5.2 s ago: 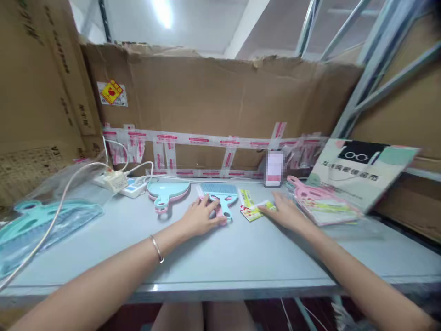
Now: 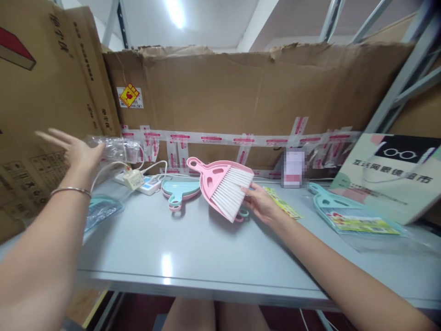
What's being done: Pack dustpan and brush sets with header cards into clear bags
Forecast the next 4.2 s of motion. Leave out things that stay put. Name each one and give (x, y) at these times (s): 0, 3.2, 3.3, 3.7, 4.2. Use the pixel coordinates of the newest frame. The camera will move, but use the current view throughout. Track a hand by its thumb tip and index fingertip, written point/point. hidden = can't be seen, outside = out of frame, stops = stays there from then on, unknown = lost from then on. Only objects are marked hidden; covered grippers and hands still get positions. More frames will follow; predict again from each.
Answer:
teal dustpan: (348, 213) hidden (310, 174) (214, 176) (213, 171)
teal hand brush: (350, 215) hidden (311, 175) (213, 175) (213, 170)
pink dustpan: (220, 189) (180, 187) stops
yellow-green header card: (360, 223) hidden (316, 184) (221, 182) (223, 178)
clear plastic bag: (362, 226) hidden (315, 184) (218, 184) (216, 180)

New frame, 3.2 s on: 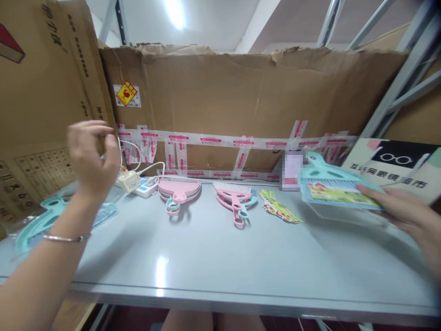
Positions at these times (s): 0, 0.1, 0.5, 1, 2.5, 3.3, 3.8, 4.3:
teal dustpan: hidden (312, 177) (216, 180) (216, 176) (235, 178) (207, 181) (216, 180) (191, 177)
teal hand brush: hidden (312, 178) (214, 178) (215, 174) (234, 174) (208, 181) (214, 177) (223, 158)
yellow-green header card: hidden (318, 188) (225, 187) (229, 183) (254, 173) (283, 201) hidden hidden
clear plastic bag: hidden (316, 188) (219, 188) (218, 184) (109, 154) (92, 173) stops
left hand: (116, 140)/(116, 132) (147, 142)/(149, 138) (201, 170)/(199, 175) (191, 166)/(196, 169) (120, 141)/(108, 143) (194, 174)/(195, 169) (205, 186)/(201, 161) (192, 174)/(175, 153)

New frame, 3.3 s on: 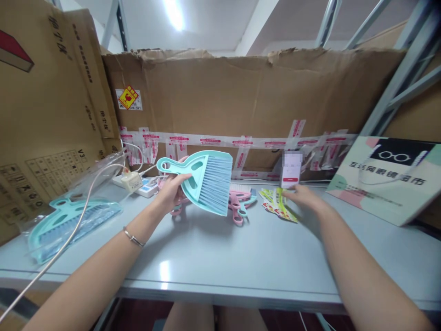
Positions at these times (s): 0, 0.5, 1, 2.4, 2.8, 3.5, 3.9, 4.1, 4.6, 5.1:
teal dustpan: (205, 180) (214, 179) (190, 177) (178, 189) (178, 189) (185, 190) (188, 192) stops
teal hand brush: (207, 180) (207, 174) hidden (232, 194) (240, 195) (250, 210) stops
left hand: (193, 174)/(194, 169) (203, 185)/(199, 161) (190, 174)/(174, 155) unknown
right hand: (281, 189)/(289, 185) (208, 181)/(207, 178) (220, 168)/(220, 168) (253, 194)/(239, 187) (253, 190)/(241, 183) (257, 188)/(248, 184) (257, 187)/(249, 184) (258, 187)/(248, 184) (261, 184)/(252, 180) (262, 183)/(252, 179)

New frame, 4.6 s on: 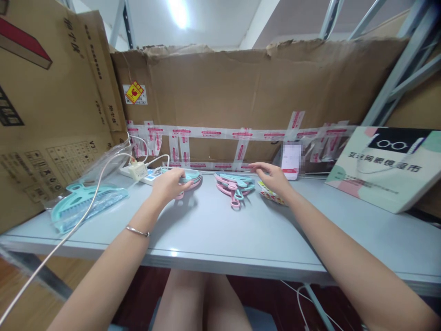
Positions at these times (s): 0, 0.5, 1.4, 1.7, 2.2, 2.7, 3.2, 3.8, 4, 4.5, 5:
teal dustpan: (189, 177) (189, 177) (182, 171) (186, 151) (220, 170) (216, 177) (214, 182) (209, 188) (207, 188) (195, 187) (208, 188)
teal hand brush: (238, 181) (238, 181) (238, 181) (238, 181) (238, 181) (238, 181) (249, 186) (244, 186) (242, 176) (221, 183) (206, 192)
left hand: (191, 181)/(182, 183) (191, 181)/(183, 183) (177, 165)/(168, 162) (171, 150)/(154, 126) (210, 134)/(211, 120) (206, 172)/(208, 166) (202, 177)/(205, 163) (199, 178)/(204, 169) (198, 178)/(203, 170) (197, 178)/(206, 167) (213, 184)/(210, 173)
right hand: (258, 171)/(249, 168) (258, 171)/(250, 167) (254, 172)/(247, 169) (253, 169)/(247, 166) (236, 169)/(236, 172) (248, 169)/(247, 170) (245, 183)/(237, 178) (244, 185)/(237, 182) (245, 178)/(241, 178) (242, 155)/(247, 163) (215, 173)/(219, 174)

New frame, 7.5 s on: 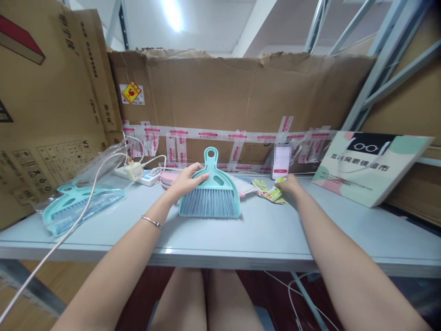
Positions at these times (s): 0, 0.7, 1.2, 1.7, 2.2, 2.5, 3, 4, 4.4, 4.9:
teal dustpan: (210, 190) (206, 189) (210, 191) (214, 179) (219, 182) (221, 180) (246, 183) (225, 207) (222, 205) (216, 217)
teal hand brush: (210, 192) (206, 189) (210, 191) (214, 179) (219, 183) (221, 181) (245, 184) (224, 207) (219, 207) (214, 219)
yellow-green header card: (275, 191) (219, 198) (212, 197) (216, 182) (219, 186) (221, 185) (246, 185) (227, 206) (219, 207) (214, 220)
clear plastic bag: (102, 163) (102, 163) (102, 163) (102, 163) (102, 163) (105, 139) (184, 185) (205, 168) (204, 168) (203, 177)
left hand: (209, 174)/(204, 175) (209, 175)/(207, 175) (208, 197)/(209, 176) (208, 182)/(204, 163) (147, 136)/(142, 135) (102, 128)/(102, 128) (171, 195)/(178, 191) (197, 182)/(196, 183) (207, 188)/(207, 189) (203, 189)/(208, 189)
right hand: (275, 181)/(279, 176) (220, 193)/(228, 187) (222, 194)/(226, 189) (224, 182)/(227, 176) (223, 182)/(227, 175) (225, 181)/(229, 174) (249, 183)/(254, 175) (229, 203)/(234, 195) (222, 201)/(227, 190) (219, 211)/(221, 201)

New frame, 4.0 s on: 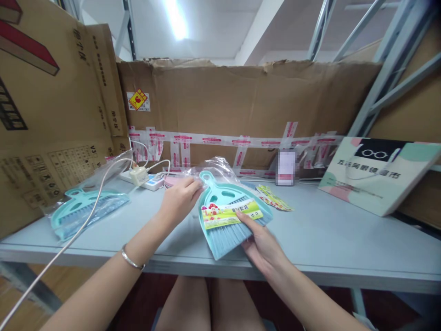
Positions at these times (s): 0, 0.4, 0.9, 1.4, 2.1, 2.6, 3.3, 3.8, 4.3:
teal dustpan: (230, 214) (227, 213) (221, 225) (230, 212) (226, 209) (209, 205) (211, 207) (212, 208) (214, 212)
teal hand brush: (229, 215) (224, 214) (219, 227) (227, 213) (224, 210) (208, 206) (209, 208) (211, 209) (212, 213)
yellow-green header card: (232, 213) (224, 214) (219, 228) (230, 219) (226, 215) (206, 206) (211, 212) (210, 211) (219, 201)
clear plastic bag: (210, 175) (209, 176) (208, 185) (222, 181) (218, 191) (206, 196) (210, 212) (211, 215) (213, 218)
left hand: (201, 188)/(200, 189) (212, 195)/(212, 196) (208, 196)/(213, 196) (205, 204)/(207, 197) (210, 213)/(212, 202) (199, 212)/(197, 203) (200, 213)/(201, 202) (201, 214)/(199, 205) (202, 227)/(202, 207)
right hand: (235, 211)/(239, 202) (227, 209)/(231, 197) (224, 219)/(226, 209) (235, 214)/(238, 205) (232, 210)/(238, 201) (239, 210)/(237, 216) (233, 215)/(232, 215) (228, 221)/(230, 205) (233, 213)/(231, 212)

